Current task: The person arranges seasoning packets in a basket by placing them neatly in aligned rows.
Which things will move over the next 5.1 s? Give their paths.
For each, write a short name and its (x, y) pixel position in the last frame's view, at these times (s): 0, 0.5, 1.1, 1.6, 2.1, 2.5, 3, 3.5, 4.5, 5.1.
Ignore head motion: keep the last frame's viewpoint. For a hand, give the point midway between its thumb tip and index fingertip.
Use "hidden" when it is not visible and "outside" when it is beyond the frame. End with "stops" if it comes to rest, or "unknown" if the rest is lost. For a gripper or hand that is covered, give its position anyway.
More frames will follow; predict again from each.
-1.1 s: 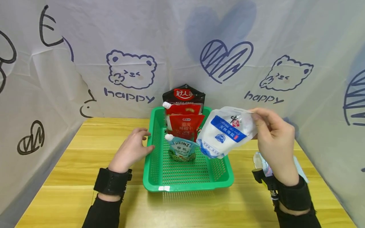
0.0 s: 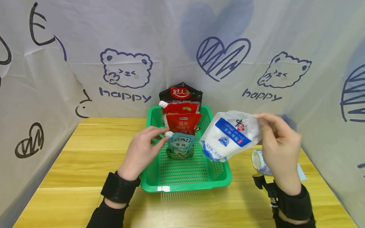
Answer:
white and blue salt pouch: (230, 136) (212, 146) (184, 157) (178, 158) (180, 157) (181, 155) (184, 153) (186, 151) stops
left hand: (169, 134) (169, 135) (174, 142) (170, 141) (170, 141) (166, 138) (159, 142) (160, 145) (153, 144) (151, 145)
right hand: (252, 117) (232, 126) (192, 136) (190, 132) (189, 144) (191, 142) (193, 142) (196, 141) (246, 128) (262, 151)

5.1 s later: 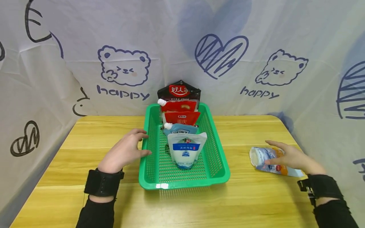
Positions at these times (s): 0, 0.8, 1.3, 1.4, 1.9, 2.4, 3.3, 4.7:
light blue and orange salt pouch: (275, 161) (274, 163) (269, 162) (266, 161) (250, 143) (239, 135) (202, 140) (185, 140)
left hand: (150, 143) (150, 143) (150, 143) (150, 143) (150, 143) (150, 142) (170, 134) (162, 135)
right hand: (259, 149) (258, 157) (255, 155) (253, 153) (247, 138) (241, 132) (204, 144) (204, 130)

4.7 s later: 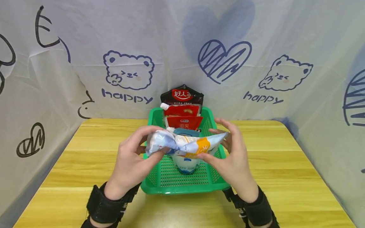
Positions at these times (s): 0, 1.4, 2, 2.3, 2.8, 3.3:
light blue and orange salt pouch: (185, 145) (186, 154) (185, 158) (187, 150) (185, 154) (188, 164)
left hand: (164, 139) (177, 155) (176, 158) (171, 152) (177, 153) (175, 157)
right hand: (206, 134) (199, 150) (194, 153) (202, 145) (201, 149) (197, 153)

